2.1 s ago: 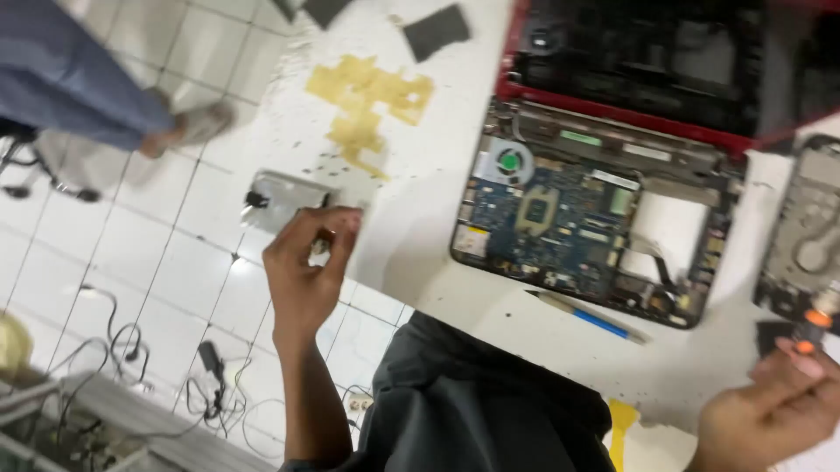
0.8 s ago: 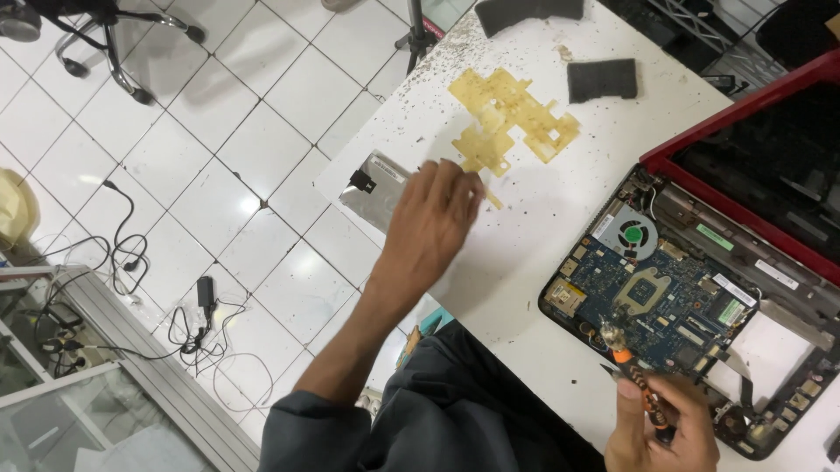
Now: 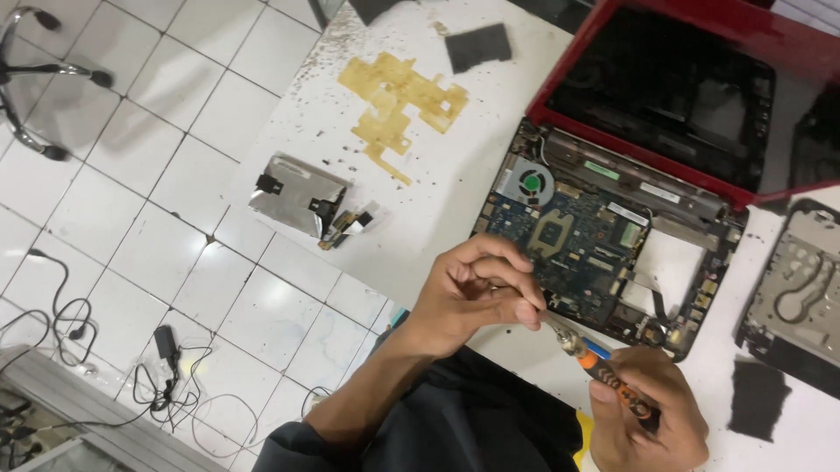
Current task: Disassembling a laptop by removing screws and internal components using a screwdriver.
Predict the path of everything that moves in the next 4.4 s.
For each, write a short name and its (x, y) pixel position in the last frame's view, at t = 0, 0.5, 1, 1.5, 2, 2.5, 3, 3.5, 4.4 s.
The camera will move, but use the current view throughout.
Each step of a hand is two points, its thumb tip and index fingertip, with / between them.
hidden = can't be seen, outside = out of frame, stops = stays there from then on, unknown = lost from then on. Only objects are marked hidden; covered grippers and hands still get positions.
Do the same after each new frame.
orange and black screwdriver: (606, 376) (604, 370) (593, 352) (567, 309) (630, 140) (552, 102) (538, 96) (528, 99) (516, 115)
left hand: (531, 318)/(532, 270) (541, 325)/(533, 285) (530, 307)/(507, 277) (493, 260)/(472, 240) (524, 220)/(509, 168) (551, 224)/(516, 152) (551, 215)/(515, 147) (553, 208)/(511, 144) (553, 207)/(512, 145)
right hand: (605, 376)/(612, 365) (599, 371)/(617, 362) (587, 353)/(603, 341) (550, 313)/(574, 301) (619, 135)/(621, 132) (543, 97)/(540, 101) (514, 107)/(521, 99) (508, 125)/(526, 104) (532, 107)/(529, 131)

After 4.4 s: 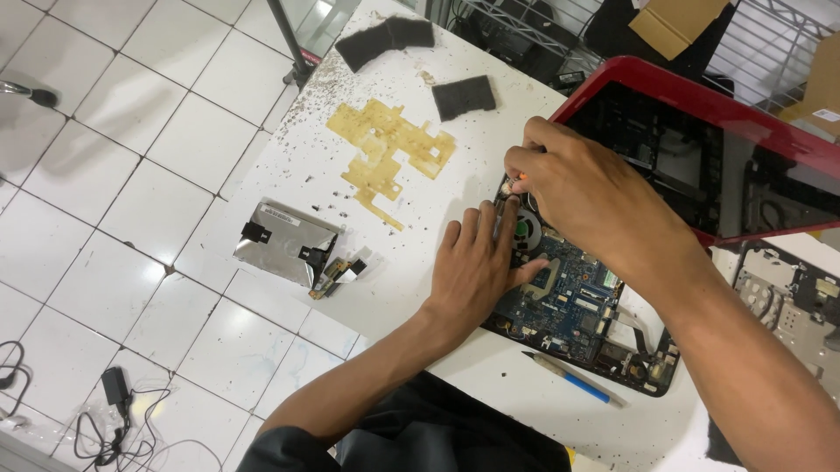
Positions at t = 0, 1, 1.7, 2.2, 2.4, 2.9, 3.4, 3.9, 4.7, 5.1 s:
orange and black screwdriver: (520, 180) hidden hidden (560, 263) (543, 287) (581, 306) (621, 336) (668, 365) (675, 361) (625, 333)
left hand: (549, 259)/(508, 199) (544, 260)/(506, 199) (535, 258)/(502, 199) (497, 271)/(501, 242) (463, 293)/(481, 283) (335, 229)/(317, 212) (311, 205)/(315, 218) (550, 320)/(540, 298) (617, 348)/(607, 304) (570, 305)/(552, 281)
right hand: (535, 173)/(532, 195) (502, 169)/(516, 173) (544, 171)/(525, 172) (560, 287)/(553, 249) (546, 306)/(538, 275) (583, 322)/(578, 292) (616, 357)/(623, 322) (660, 375)/(689, 356) (669, 365)/(691, 350) (619, 331)/(632, 326)

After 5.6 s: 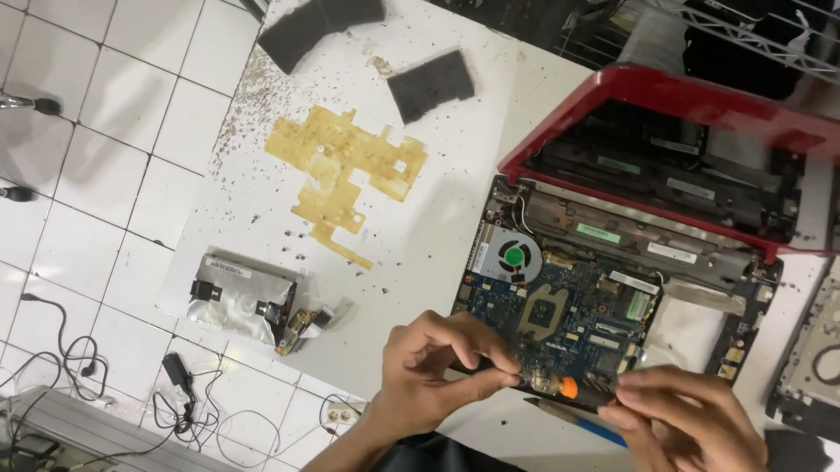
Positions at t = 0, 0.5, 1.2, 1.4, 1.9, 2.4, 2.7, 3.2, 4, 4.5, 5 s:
orange and black screwdriver: (595, 392) (629, 344) (556, 266) (562, 274) (579, 319) (680, 423) outside (639, 471) (641, 348) (630, 338) (639, 337)
blue-handled craft knife: (585, 423) (585, 423) (585, 423) (585, 423) (585, 423) (585, 423) (585, 423) (591, 438) (585, 275) (574, 273) (575, 272)
left hand: (505, 379)/(473, 360) (440, 287)/(418, 299) (434, 280)/(422, 298) (433, 279)/(421, 296) (451, 297)/(438, 290) (478, 330)/(474, 321) (492, 325)/(483, 313) (480, 333)/(469, 324) (453, 287)/(446, 285) (451, 280)/(448, 273) (452, 280)/(446, 272)
right hand: (612, 402)/(623, 375) (667, 404)/(650, 350) (557, 266)/(560, 261) (564, 279)/(568, 268) (606, 362)/(587, 312) outside/(797, 460) outside outside/(639, 461) (617, 300)/(626, 294) (608, 277)/(607, 286) (607, 276)/(609, 287)

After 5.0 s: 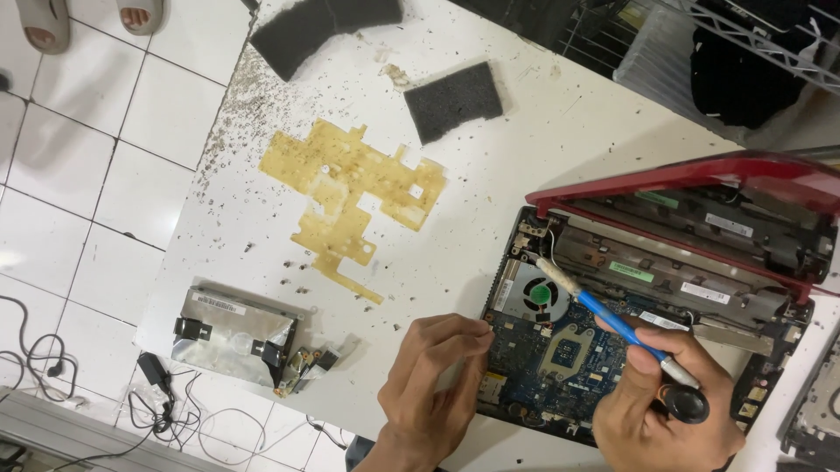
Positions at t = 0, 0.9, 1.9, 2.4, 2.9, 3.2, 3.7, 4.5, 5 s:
orange and black screwdriver: (682, 401) (690, 398) (692, 395) (685, 396) (694, 402) (682, 399) (682, 401) (693, 399) (700, 386)

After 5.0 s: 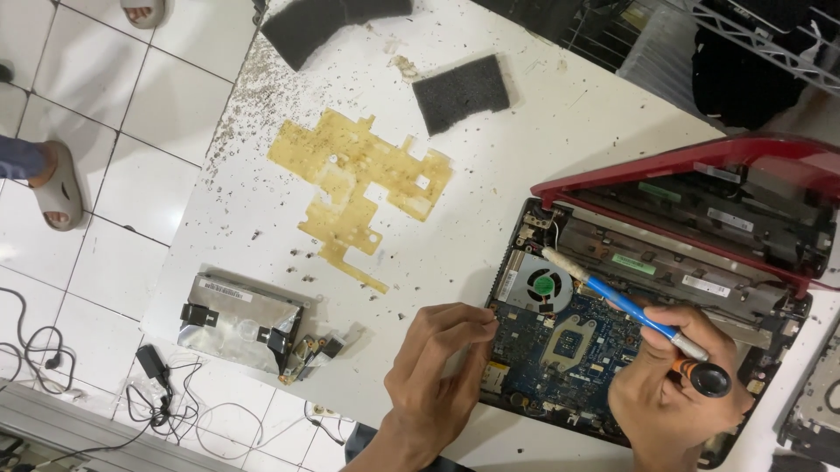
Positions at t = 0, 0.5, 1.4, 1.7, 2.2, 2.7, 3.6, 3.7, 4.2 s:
orange and black screwdriver: (702, 375) (727, 373) (724, 360) (724, 357) (726, 363) (714, 362) (733, 369) (716, 368) (698, 374)
blue-handled craft knife: (616, 298) (635, 297) (628, 291) (628, 290) (626, 294) (623, 291) (633, 297) (621, 296) (612, 299)
right hand: (663, 318)/(657, 317) (681, 317)/(676, 313) (673, 307)/(669, 307) (674, 304)/(665, 306) (675, 313)/(670, 309) (666, 310)/(662, 306) (678, 316)/(674, 309) (668, 316)/(662, 312) (653, 327)/(653, 314)

